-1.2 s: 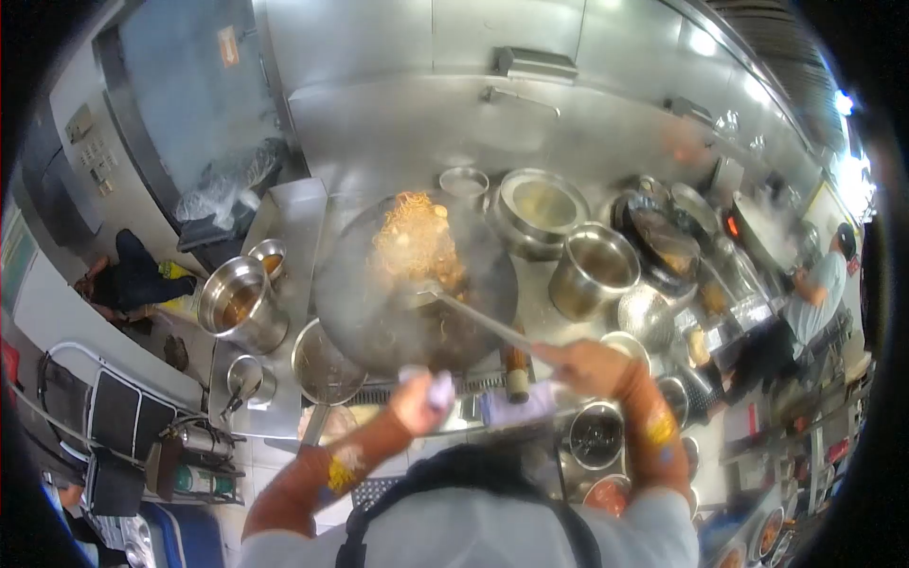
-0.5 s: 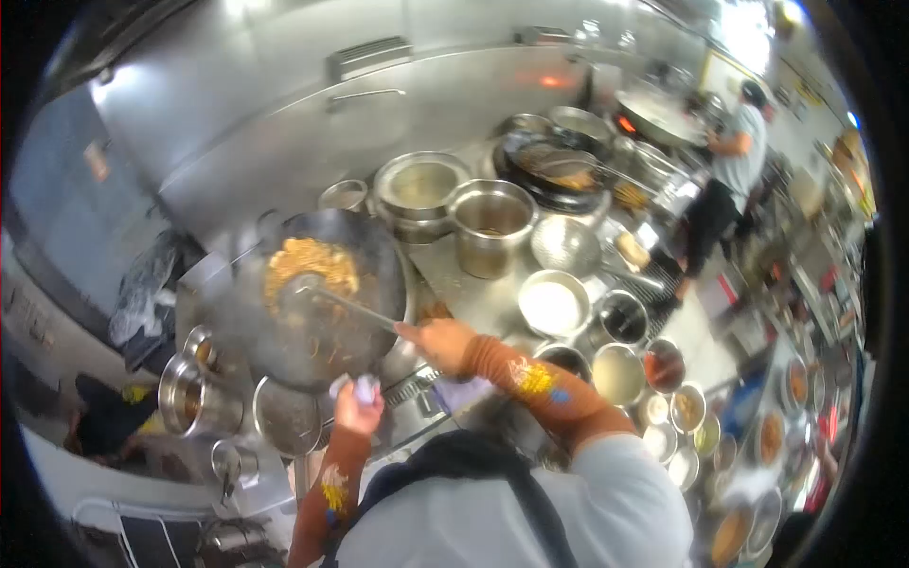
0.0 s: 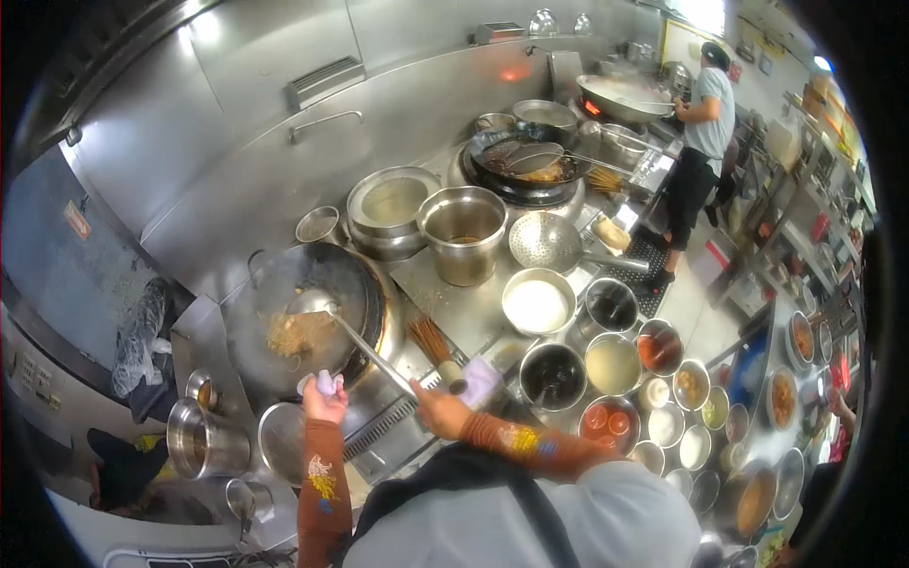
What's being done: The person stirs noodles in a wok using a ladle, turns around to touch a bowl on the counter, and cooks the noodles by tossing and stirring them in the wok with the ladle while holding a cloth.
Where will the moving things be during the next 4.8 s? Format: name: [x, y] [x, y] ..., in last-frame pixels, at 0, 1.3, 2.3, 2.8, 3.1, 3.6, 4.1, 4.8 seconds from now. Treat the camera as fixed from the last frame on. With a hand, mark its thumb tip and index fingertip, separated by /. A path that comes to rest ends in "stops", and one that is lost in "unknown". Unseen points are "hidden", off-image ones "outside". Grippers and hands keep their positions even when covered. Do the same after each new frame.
large black wok: [304, 321] [304, 320] [294, 320] [282, 330] [278, 338] [280, 336] [284, 335] [291, 329]
long metal ladle: [364, 348] [366, 344] [362, 342] [349, 329] [328, 294] [303, 314] [332, 347] [344, 347]
stir-fried noodles: [301, 334] [303, 331] [299, 332] [280, 337] [277, 342] [273, 348] [289, 356] [291, 338]
left hand: [310, 373]/[322, 372] [311, 372]/[323, 372] [311, 373]/[324, 373] [313, 369]/[325, 368] [315, 372]/[325, 369] [320, 372]/[328, 367] [324, 377]/[328, 373] [320, 392]/[332, 389]
right hand: [420, 411]/[415, 380] [424, 407]/[420, 375] [423, 411]/[418, 375] [410, 390]/[399, 356] [371, 349]/[367, 313] [344, 351]/[334, 324] [428, 373]/[394, 349] [417, 358]/[384, 346]

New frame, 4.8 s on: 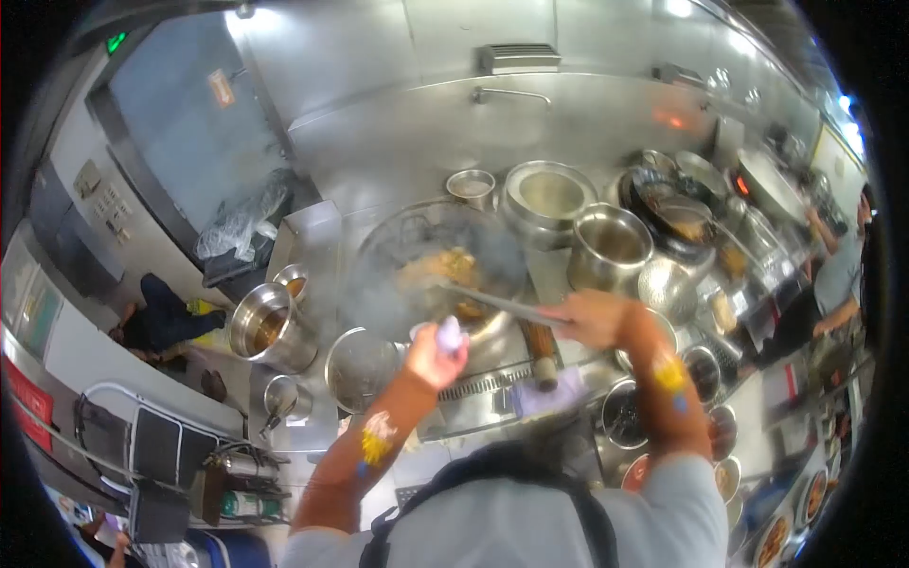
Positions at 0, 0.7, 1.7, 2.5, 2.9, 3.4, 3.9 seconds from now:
large black wok: [439, 264] [431, 265] [429, 286] [423, 289] [428, 290] [439, 297] [459, 375]
long metal ladle: [497, 301] [495, 304] [462, 289] [467, 328] [469, 346] [469, 373] [448, 481]
small lilac cloth: [447, 335] [444, 335] [454, 380] [430, 383] [421, 387] [418, 394] [373, 432]
stir-fried noodles: [443, 271] [432, 272] [416, 254] [420, 306] [432, 300] [447, 310] [456, 413]
left hand: [440, 333]/[451, 335] [434, 327]/[446, 329] [446, 361]/[447, 355] [427, 377]/[428, 369] [418, 375]/[423, 372] [419, 380]/[423, 382] [381, 418]/[386, 423]
right hand: [559, 339]/[534, 316] [574, 347]/[553, 320] [533, 354]/[516, 317] [496, 342]/[495, 338] [512, 391]/[500, 375] [483, 424]/[484, 402] [435, 512]/[446, 487]

